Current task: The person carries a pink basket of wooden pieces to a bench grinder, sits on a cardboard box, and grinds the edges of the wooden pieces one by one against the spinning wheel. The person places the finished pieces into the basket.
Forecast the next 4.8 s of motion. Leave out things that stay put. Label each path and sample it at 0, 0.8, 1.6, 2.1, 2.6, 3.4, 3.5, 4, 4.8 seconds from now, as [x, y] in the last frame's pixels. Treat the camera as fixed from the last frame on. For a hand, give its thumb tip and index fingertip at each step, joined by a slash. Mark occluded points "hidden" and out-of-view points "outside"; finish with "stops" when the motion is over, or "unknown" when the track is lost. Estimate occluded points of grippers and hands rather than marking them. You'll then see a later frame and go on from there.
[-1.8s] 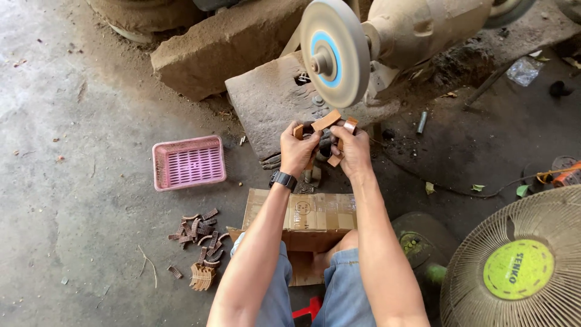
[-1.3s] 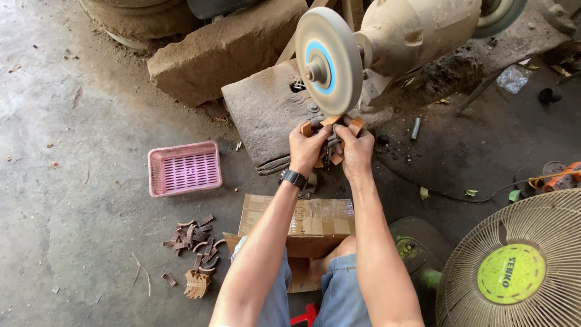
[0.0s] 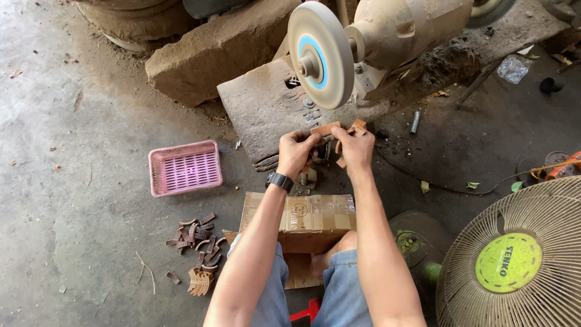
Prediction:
handful of curved wooden pieces: [352, 133] [354, 130] [347, 132] [344, 132] [337, 135] [340, 137] [339, 137] [362, 133] [344, 131]
left hand: [318, 135]/[319, 137] [318, 123]/[318, 126] [323, 125]/[320, 126] [320, 127]/[314, 128] [313, 133]/[308, 134] [319, 137]/[312, 126] [319, 135]/[315, 126] [326, 123]/[326, 126] [319, 132]/[314, 129]
right hand: [334, 129]/[335, 126] [338, 119]/[340, 118] [333, 127]/[334, 124] [329, 129]/[329, 116] [321, 133]/[320, 121] [325, 137]/[325, 134] [325, 140]/[326, 144] [344, 124]/[346, 125] [330, 129]/[332, 127]

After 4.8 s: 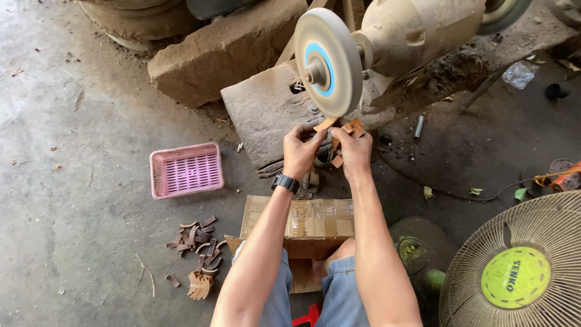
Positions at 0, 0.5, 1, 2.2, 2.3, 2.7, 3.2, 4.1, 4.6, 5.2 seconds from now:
handful of curved wooden pieces: [350, 131] [348, 132] [344, 135] [346, 137] [346, 137] [355, 141] [354, 141] [366, 131] [342, 136] [351, 130]
left hand: [324, 131]/[319, 129] [325, 128]/[321, 130] [322, 132]/[317, 134] [326, 135]/[319, 132] [325, 137]/[319, 133] [311, 125]/[323, 142] [313, 128]/[322, 148] [330, 124]/[332, 124] [317, 131]/[310, 122] [328, 124]/[324, 124]
right hand: [335, 129]/[337, 127] [332, 130]/[333, 116] [328, 132]/[330, 117] [334, 134]/[333, 128] [334, 134]/[334, 127] [347, 128]/[354, 124] [331, 150]/[334, 151] [348, 119]/[351, 119] [331, 126]/[335, 122] [336, 127]/[338, 122]

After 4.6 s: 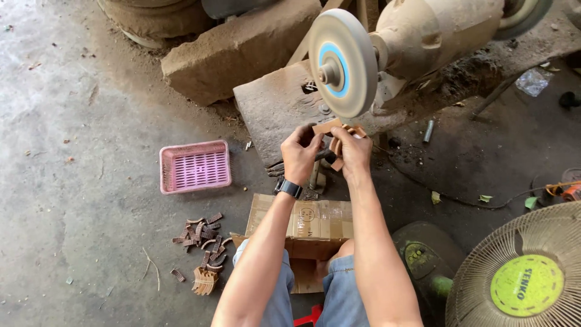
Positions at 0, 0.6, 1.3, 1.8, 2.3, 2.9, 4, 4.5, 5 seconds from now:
handful of curved wooden pieces: [345, 138] [354, 133] [346, 137] [350, 138] [356, 138] [364, 138] [351, 132] [343, 134] [346, 134]
left hand: [320, 133]/[314, 123] [332, 126]/[328, 126] [324, 130]/[321, 131] [330, 137]/[324, 137] [327, 131]/[325, 129] [331, 125]/[329, 128] [328, 128]/[321, 130] [321, 127]/[315, 130] [323, 127]/[316, 129]
right hand: [335, 129]/[338, 125] [340, 129]/[342, 125] [331, 135]/[332, 119] [337, 128]/[340, 124] [339, 142]/[340, 146] [350, 126]/[353, 126] [337, 128]/[338, 122] [330, 128]/[331, 117] [331, 129]/[333, 121]

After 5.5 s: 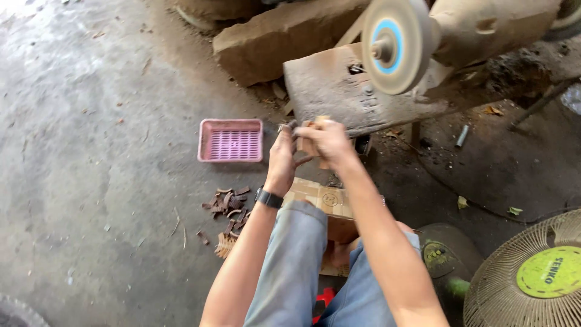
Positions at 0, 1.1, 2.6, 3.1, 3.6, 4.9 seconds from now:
handful of curved wooden pieces: [314, 134] [236, 139] stops
large stack of curved wooden pieces: [225, 245] hidden [263, 147] [359, 151] [332, 141] [355, 160]
left hand: [288, 128]/[301, 124] [221, 162]/[217, 167] [280, 173]/[244, 128] [369, 174]/[331, 120] [319, 137]/[337, 132] [364, 184]/[357, 130]
right hand: [300, 129]/[306, 134] [236, 175]/[243, 164] [285, 163]/[293, 132] [378, 167]/[371, 150] [374, 169]/[386, 139] [362, 185]/[375, 137]

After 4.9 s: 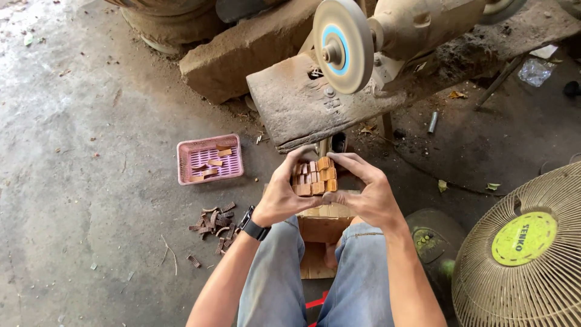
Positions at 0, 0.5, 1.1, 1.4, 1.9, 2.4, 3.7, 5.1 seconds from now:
large stack of curved wooden pieces: [313, 177] [307, 166] [299, 159] [285, 159] [285, 111] [278, 105] stops
small stack of curved wooden pieces: hidden hidden [324, 157] [313, 158] [341, 150] [347, 156] [332, 141] [329, 136]
single curved wooden piece: hidden hidden hidden hidden hidden hidden [355, 134] [340, 121]
left hand: [326, 199]/[313, 148] [318, 185]/[310, 148] [318, 178]/[304, 143] [306, 179]/[297, 141] [292, 131]/[285, 100] [296, 142]/[292, 108] [343, 135]/[335, 131] [341, 131]/[337, 124]
right hand: [323, 200]/[329, 154] [320, 165]/[328, 163] [320, 150]/[325, 153] [318, 143]/[320, 150] [359, 141]/[354, 150] [364, 150]/[357, 155] [357, 133]/[359, 125] [344, 124]/[345, 120]

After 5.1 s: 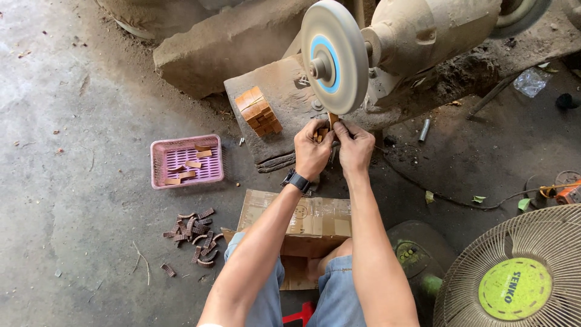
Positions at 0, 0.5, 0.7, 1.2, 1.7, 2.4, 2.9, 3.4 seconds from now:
small stack of curved wooden pieces: [319, 136] [321, 136] [321, 136] [323, 136] [330, 135] [320, 137] [314, 138] [303, 126]
left hand: [333, 132]/[328, 124] [334, 133]/[328, 125] [334, 133]/[329, 126] [337, 132]/[332, 124] [341, 131]/[337, 123] [329, 137]/[322, 132] [335, 136]/[328, 132] [319, 116]/[318, 117]

